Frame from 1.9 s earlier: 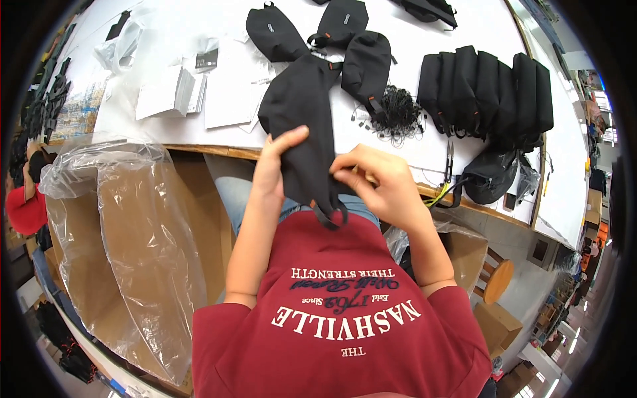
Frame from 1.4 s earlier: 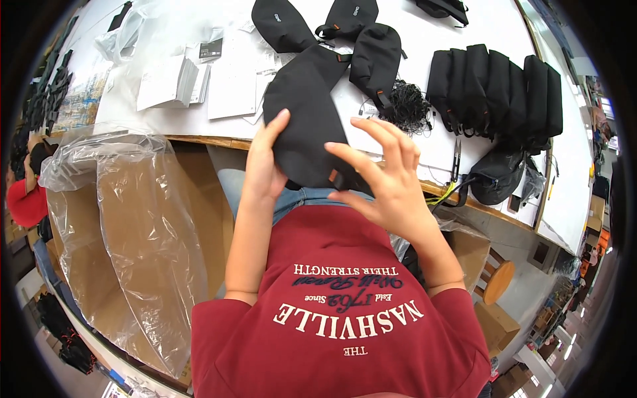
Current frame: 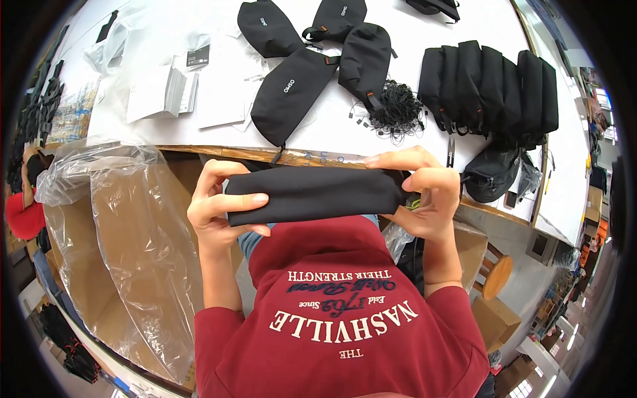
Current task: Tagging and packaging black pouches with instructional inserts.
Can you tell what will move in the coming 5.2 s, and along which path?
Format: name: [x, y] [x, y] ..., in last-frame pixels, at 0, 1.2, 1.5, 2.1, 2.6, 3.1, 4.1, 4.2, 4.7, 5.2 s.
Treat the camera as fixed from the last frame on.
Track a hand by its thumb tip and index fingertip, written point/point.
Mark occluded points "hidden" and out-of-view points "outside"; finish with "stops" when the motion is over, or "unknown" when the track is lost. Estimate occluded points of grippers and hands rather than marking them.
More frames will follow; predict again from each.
black and white hang tag cards: hidden hidden hidden hidden hidden hidden [258, 174] [284, 177] [306, 186] [316, 210]
black tag string fastener: hidden hidden hidden hidden [395, 140] [469, 147] [414, 144] [419, 149] [334, 174] [334, 191]
right hand: [369, 205]/[407, 184] [358, 153]/[363, 112] [362, 157]/[359, 138] [392, 145]/[394, 137] [398, 142]/[402, 142] [473, 148]/[473, 149] [424, 152]/[427, 153] [419, 155]/[421, 156] [338, 184]/[345, 174] [338, 191]/[340, 185]

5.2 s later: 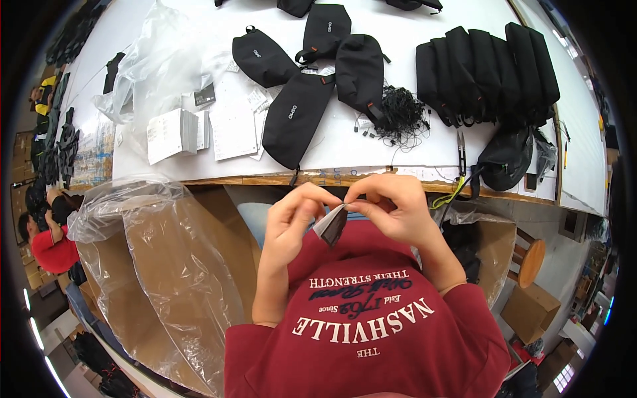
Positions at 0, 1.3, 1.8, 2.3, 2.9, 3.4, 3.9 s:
black zippered pouch: [297, 117] [279, 122] [302, 164] [300, 171] [298, 167] [293, 173] [294, 176]
black and white hang tag cards: [331, 225] [351, 208] [358, 172] [359, 180] [361, 192] [343, 233] [344, 235]
black tag string fastener: [345, 205] [362, 198] [355, 182] [338, 202] [367, 176] [352, 197] [349, 204]
left hand: [321, 203]/[332, 204] [335, 92]/[324, 79] [339, 202]/[343, 172] [330, 209]/[329, 199] [320, 192]/[319, 189] [342, 205]/[338, 200] [337, 210]/[334, 205]
right hand: [349, 204]/[350, 198] [367, 203]/[371, 202] [361, 187]/[365, 185] [346, 207]/[347, 201] [395, 174]/[391, 166] [362, 190]/[359, 172] [355, 200]/[351, 176]

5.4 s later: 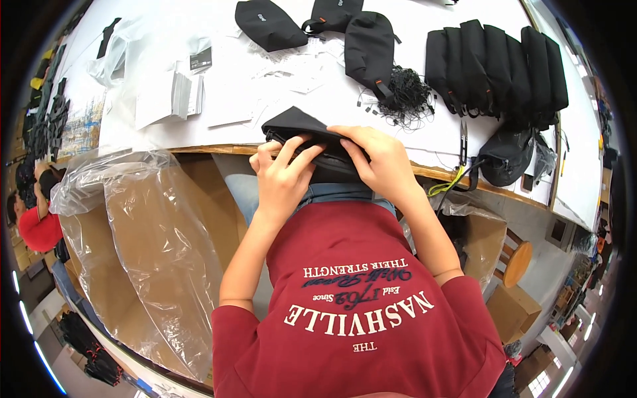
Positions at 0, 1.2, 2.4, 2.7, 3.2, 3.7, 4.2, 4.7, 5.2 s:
black zippered pouch: [318, 147] [314, 166] [317, 177] [316, 177] [314, 178] [318, 188] [313, 208] [295, 208] [315, 222]
black and white hang tag cards: hidden hidden hidden hidden hidden hidden [365, 205] [385, 189] [385, 102]
left hand: [307, 165]/[318, 148] [305, 177]/[313, 163] [304, 190]/[311, 182] [305, 189]/[311, 177] [304, 190]/[311, 178] [311, 214]/[309, 204] [296, 227]/[291, 216] [283, 212]/[290, 203] [309, 235]/[300, 230]
right hand: [346, 144]/[337, 130] [336, 173]/[327, 151] [335, 172]/[326, 157] [333, 178]/[325, 163] [331, 179]/[323, 165] [334, 172]/[326, 160] [354, 186]/[342, 185] [389, 193]/[382, 163] [392, 100]/[378, 98]

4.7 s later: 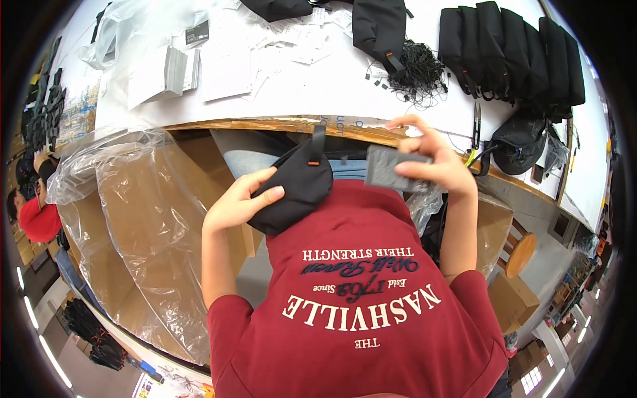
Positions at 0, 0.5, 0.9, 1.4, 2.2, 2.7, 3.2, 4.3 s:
black zippered pouch: [297, 186] [318, 202] [320, 202] [309, 184] [335, 156] [333, 157] [329, 160] [308, 107]
black and white hang tag cards: [394, 168] [395, 76] [364, 105] [400, 86] [343, 151] hidden hidden hidden
left hand: [284, 191]/[291, 181] [311, 216]/[302, 210] [317, 217]/[311, 209] [291, 203]/[284, 189] [324, 171]/[339, 165] [327, 170]/[338, 163] [304, 107]/[302, 91] [313, 127]/[303, 97]
right hand: [399, 172]/[391, 140] [403, 73]/[388, 71] [367, 89]/[354, 110] [404, 83]/[407, 100] [357, 170]/[370, 164] [359, 159]/[361, 154] [350, 185]/[358, 170] [351, 138]/[351, 128]

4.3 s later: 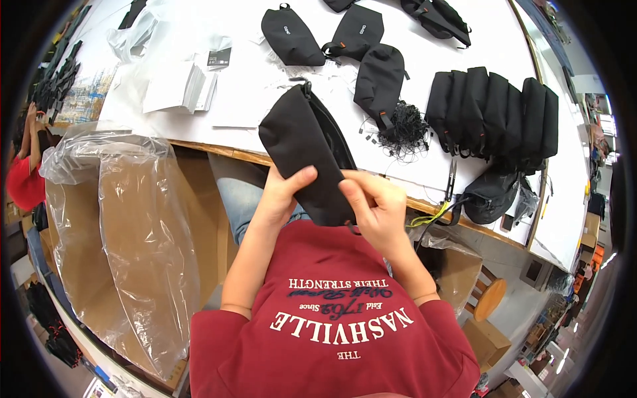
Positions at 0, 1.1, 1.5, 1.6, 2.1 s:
black zippered pouch: [309, 151] [318, 176] [299, 165] [299, 165] [325, 187]
left hand: [309, 169]/[303, 141] [320, 167]/[325, 160] [293, 153]/[306, 152] [293, 153]/[306, 153] [327, 185]/[334, 163]
right hand: [341, 183]/[342, 175] [350, 184]/[350, 178] [336, 218]/[332, 211] [336, 219]/[332, 212] [365, 164]/[365, 160]

